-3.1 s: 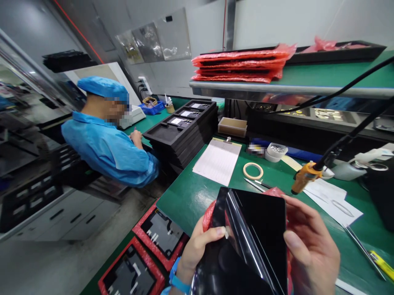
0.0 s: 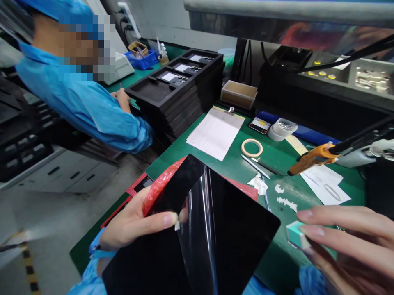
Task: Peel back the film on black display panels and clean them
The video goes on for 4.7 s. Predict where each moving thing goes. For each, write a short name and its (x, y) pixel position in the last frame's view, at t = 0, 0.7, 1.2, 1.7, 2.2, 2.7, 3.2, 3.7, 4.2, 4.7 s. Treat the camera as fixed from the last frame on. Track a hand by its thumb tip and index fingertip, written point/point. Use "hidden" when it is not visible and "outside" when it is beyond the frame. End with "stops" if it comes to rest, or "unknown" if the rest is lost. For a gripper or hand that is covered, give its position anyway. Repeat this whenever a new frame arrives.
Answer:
black display panel: (194, 238) (197, 241) (200, 245) (201, 249) (202, 252) (203, 254) (204, 254) (205, 251) (206, 250) (208, 250)
red bubble wrap bag: (161, 185) (166, 186) (168, 187) (167, 190) (169, 191) (171, 193) (172, 191) (173, 191) (174, 190) (177, 189)
small green and white eraser block: (298, 236) (299, 232) (306, 235) (308, 234) (309, 231) (311, 231) (306, 231) (316, 235) stops
left hand: (180, 214)/(189, 204) (186, 215)/(191, 203) (189, 220)/(195, 203) (190, 225)/(192, 214) (193, 226)/(196, 215) (194, 229)/(194, 220) (196, 229)/(195, 222) (196, 228)/(197, 214) (198, 224)/(202, 207) (203, 227)/(205, 206)
right hand: (308, 230)/(295, 232) (305, 232)/(296, 229) (311, 240)/(307, 234) (312, 236)/(303, 232) (311, 233)/(303, 230) (326, 233)/(309, 231) (324, 243)/(309, 238) (330, 239)/(317, 236) (302, 255)/(314, 234) (331, 236)/(320, 238)

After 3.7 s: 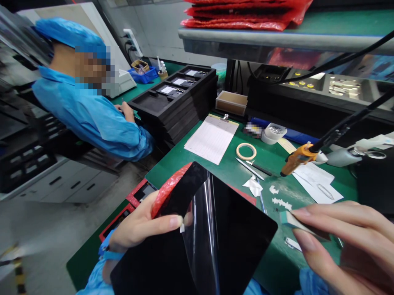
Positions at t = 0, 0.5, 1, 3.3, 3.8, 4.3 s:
black display panel: (196, 240) (196, 238) (198, 238) (192, 238) (183, 235) (169, 225)
red bubble wrap bag: (168, 188) (169, 186) (171, 186) (164, 187) (156, 191) (136, 196)
small green and white eraser block: (293, 222) (296, 224) (293, 220) hidden (291, 216) (234, 206)
left hand: (187, 218)/(190, 210) (189, 214)/(195, 203) (192, 215)/(198, 202) (182, 212)/(188, 198) (173, 210)/(181, 190) (159, 202)/(158, 183)
right hand: (301, 222)/(289, 219) (280, 239)/(291, 220) (299, 218)/(291, 220) unknown

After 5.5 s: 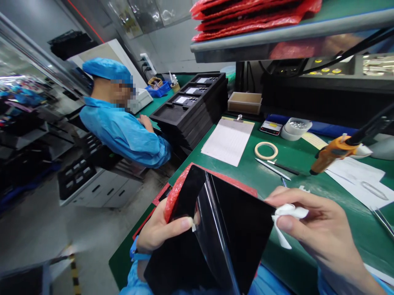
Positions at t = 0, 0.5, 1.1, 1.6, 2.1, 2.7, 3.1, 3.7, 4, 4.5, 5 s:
black display panel: (209, 239) (218, 241) (225, 240) (224, 239) (223, 238) (221, 237) (207, 218) (223, 200) (223, 204) (230, 216) (228, 222)
red bubble wrap bag: (176, 192) (183, 190) (191, 187) (188, 187) (189, 187) (189, 187) (181, 187) (189, 185) (189, 184) (196, 189) (196, 192)
white wiping cloth: (287, 220) (302, 216) (321, 230) (322, 237) (339, 216) (316, 198) (259, 178) (257, 175) stops
left hand: (194, 217)/(199, 209) (203, 221)/(207, 219) (212, 218)/(213, 213) (209, 217)/(210, 213) (210, 215)/(209, 212) (209, 211)/(209, 201) (203, 187)/(198, 182) (205, 181)/(203, 179) (206, 183)/(201, 178) (210, 200)/(210, 197) (211, 205)/(210, 203)
right hand: (270, 211)/(265, 205) (274, 208)/(287, 220) (289, 215)/(312, 225) (285, 224)/(315, 235) (314, 196)/(329, 220) (295, 181)/(307, 196) (259, 177)/(262, 178) (234, 205)/(227, 202) (238, 195)/(231, 180) (261, 169)/(260, 172) (261, 175)/(259, 183)

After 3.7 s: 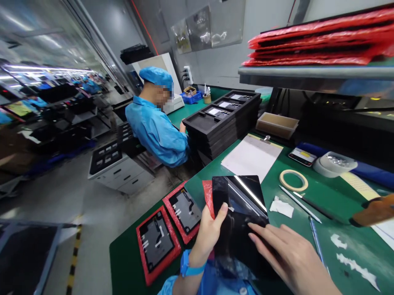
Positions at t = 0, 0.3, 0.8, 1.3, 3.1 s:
black display panel: (243, 225) (243, 230) (248, 246) (244, 251) hidden
red bubble wrap bag: (208, 197) (208, 196) (215, 203) (214, 207) hidden
left hand: (226, 198)/(221, 194) (227, 201)/(219, 193) (230, 221)/(226, 216) (230, 227)/(224, 222) unknown
right hand: (260, 237)/(250, 229) (266, 226)/(258, 206) (298, 205)/(290, 206) (297, 212)/(287, 219) (363, 271)/(379, 284)

